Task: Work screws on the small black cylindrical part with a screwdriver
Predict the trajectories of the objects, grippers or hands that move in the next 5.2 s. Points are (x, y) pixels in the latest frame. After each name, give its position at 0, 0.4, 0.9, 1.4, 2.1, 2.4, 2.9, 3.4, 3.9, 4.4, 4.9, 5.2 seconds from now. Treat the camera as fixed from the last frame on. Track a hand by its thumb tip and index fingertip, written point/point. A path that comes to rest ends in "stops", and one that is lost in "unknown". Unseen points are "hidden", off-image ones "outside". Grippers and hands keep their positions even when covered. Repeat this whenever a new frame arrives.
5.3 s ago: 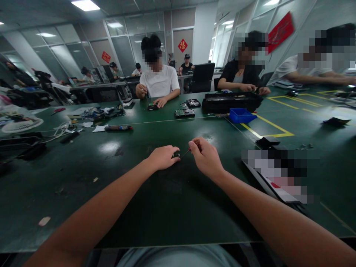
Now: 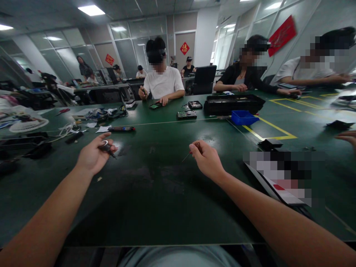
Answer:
black cylindrical part: (107, 148) (161, 153) (181, 165) (173, 157) stops
left hand: (107, 143)/(110, 135) (161, 152)/(169, 143) (182, 168)/(189, 163) (178, 162)/(180, 152) (180, 162)/(181, 152) (179, 160)/(180, 151) (179, 160)/(180, 151) (178, 159)/(179, 151) (179, 160)/(180, 151) stops
right hand: (191, 145)/(191, 149) (193, 143)/(191, 148) (189, 146)/(190, 150) (195, 143)/(193, 143) (188, 146)/(198, 154) (187, 149)/(195, 154) (192, 147)/(189, 151) (194, 147)/(188, 151) (195, 141)/(191, 145) (201, 137)/(197, 143) (194, 142)/(192, 146) (196, 141)/(193, 144)

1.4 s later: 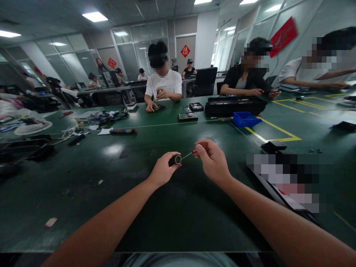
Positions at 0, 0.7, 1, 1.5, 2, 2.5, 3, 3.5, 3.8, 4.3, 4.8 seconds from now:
right hand: (197, 146)/(195, 146) (190, 149)/(200, 157) (188, 152)/(197, 156) (193, 150)/(190, 154) (195, 150)/(190, 154) (196, 144)/(193, 148) (203, 139)/(199, 145) (196, 145)/(194, 149) (197, 144)/(195, 147) (193, 145)/(197, 152) (193, 149)/(191, 151)

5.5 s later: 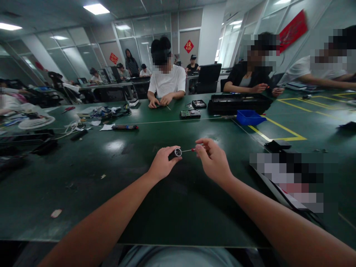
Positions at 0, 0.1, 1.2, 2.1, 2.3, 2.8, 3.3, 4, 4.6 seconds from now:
black cylindrical part: (175, 154) (175, 154) (176, 155) (176, 156) (176, 156) (176, 156) (172, 149) (174, 165) (160, 152)
small round end cap: (178, 152) (178, 153) (180, 155) (181, 155) (181, 155) (181, 160) (181, 166) (180, 166) hidden
left hand: (181, 158)/(181, 149) (181, 158)/(181, 149) (182, 160)/(183, 149) (182, 161)/(182, 151) (181, 161)/(182, 151) (181, 160)/(182, 150) (176, 151)/(177, 145) (180, 169)/(179, 165) (164, 146)/(168, 145)

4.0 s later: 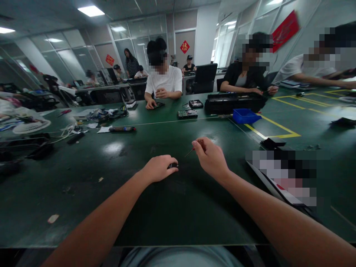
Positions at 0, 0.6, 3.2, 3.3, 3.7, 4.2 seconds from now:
black cylindrical part: (172, 165) (157, 152) hidden hidden hidden hidden
left hand: (178, 169)/(177, 165) (162, 147)/(165, 146) unknown

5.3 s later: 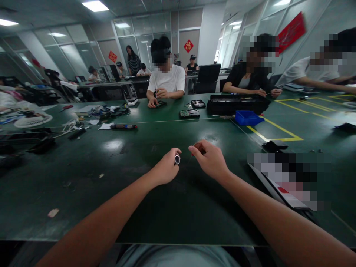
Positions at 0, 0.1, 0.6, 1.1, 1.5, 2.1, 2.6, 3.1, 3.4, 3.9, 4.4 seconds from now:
black cylindrical part: (176, 159) (175, 157) (172, 153) (172, 154) (173, 154) (171, 154) (172, 155) stops
small round end cap: (177, 159) (177, 156) (175, 152) (176, 153) (176, 154) (175, 153) (176, 154) stops
left hand: (177, 165)/(182, 153) (177, 161)/(181, 153) (176, 157)/(178, 148) (177, 158)/(179, 148) stops
right hand: (190, 147)/(194, 152) (192, 147)/(192, 150) (195, 146)/(193, 144) (192, 146)/(200, 156) (193, 150)/(190, 150) (192, 150)/(188, 149) (191, 149)/(189, 147) (192, 149)/(191, 146) (196, 142)/(193, 145) (202, 137)/(200, 142) (195, 142)/(196, 148)

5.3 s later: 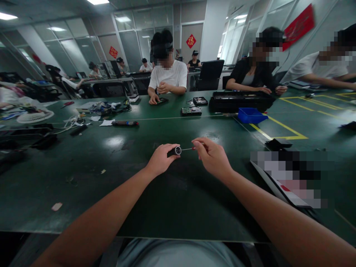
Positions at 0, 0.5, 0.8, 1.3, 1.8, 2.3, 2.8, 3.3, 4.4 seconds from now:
black cylindrical part: (174, 151) (174, 151) (174, 151) (174, 149) (175, 152) (175, 154) (175, 153) (169, 144) (183, 161)
small round end cap: (178, 150) (178, 150) (178, 149) (178, 147) (179, 151) (180, 153) (182, 157) (186, 163) hidden
left hand: (179, 156)/(180, 146) (179, 156)/(181, 146) (178, 155)/(180, 145) (179, 153)/(181, 142) (180, 156)/(182, 146) (179, 158)/(182, 148) (179, 157)/(181, 148) (173, 146)/(174, 139) (187, 165)/(186, 161)
right hand: (195, 142)/(191, 144) (195, 143)/(191, 142) (195, 144)/(191, 143) (201, 136)/(197, 141) (204, 135)/(201, 140) (200, 138)/(198, 143) (198, 140)/(197, 144) stops

